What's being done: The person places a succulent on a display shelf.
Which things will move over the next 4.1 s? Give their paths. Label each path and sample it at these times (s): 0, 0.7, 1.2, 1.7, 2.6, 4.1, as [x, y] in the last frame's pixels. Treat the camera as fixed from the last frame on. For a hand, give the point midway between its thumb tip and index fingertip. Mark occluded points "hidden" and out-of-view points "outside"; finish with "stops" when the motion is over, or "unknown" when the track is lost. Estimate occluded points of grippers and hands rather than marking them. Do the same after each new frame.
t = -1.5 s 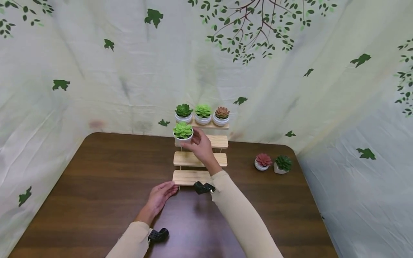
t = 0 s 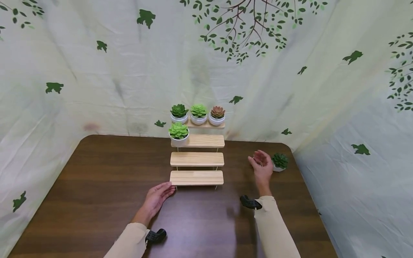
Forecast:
red succulent in round white pot: [260, 160] [259, 160] [260, 160] [259, 160] [247, 161] [219, 138]
right hand: [248, 154] [257, 163] [254, 163] [251, 161] [240, 162] [211, 139]

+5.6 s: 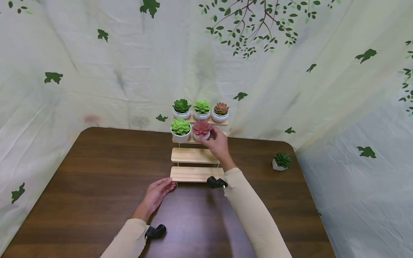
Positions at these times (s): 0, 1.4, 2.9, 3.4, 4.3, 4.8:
dark green succulent in angular white pot: [281, 161] [281, 161] [282, 162] [280, 165] [261, 167] [254, 154]
right hand: [195, 132] [261, 149] [276, 164] [272, 166] [255, 169] [249, 157]

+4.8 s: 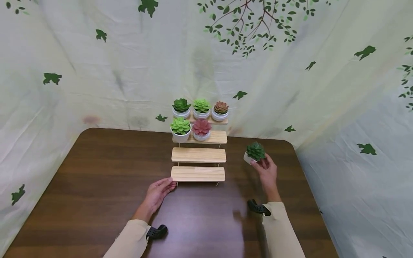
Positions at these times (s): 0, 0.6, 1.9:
dark green succulent in angular white pot: [254, 153] [238, 137] [222, 131]
right hand: [249, 156] [234, 141] [220, 133]

